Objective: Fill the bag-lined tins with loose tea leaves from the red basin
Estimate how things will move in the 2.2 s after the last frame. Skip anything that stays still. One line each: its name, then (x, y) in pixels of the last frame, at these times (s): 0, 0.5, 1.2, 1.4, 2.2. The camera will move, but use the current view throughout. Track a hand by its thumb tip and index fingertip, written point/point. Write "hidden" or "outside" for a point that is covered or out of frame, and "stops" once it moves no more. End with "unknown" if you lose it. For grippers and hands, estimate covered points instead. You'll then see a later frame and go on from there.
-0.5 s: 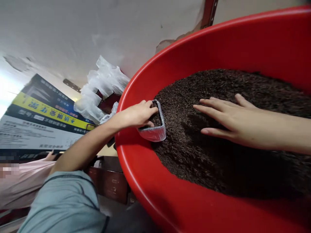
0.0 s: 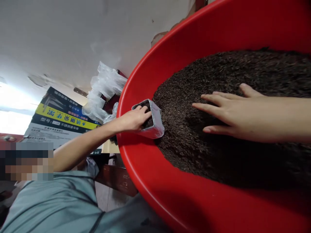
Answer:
left hand: (141, 121)/(151, 112) (142, 115)/(148, 110) (142, 114)/(146, 115) (141, 106)/(142, 106) (143, 116)/(143, 118)
right hand: (199, 123)/(190, 106) (204, 126)/(196, 108) (208, 121)/(201, 109) (208, 116)/(201, 104) (205, 120)/(200, 107)

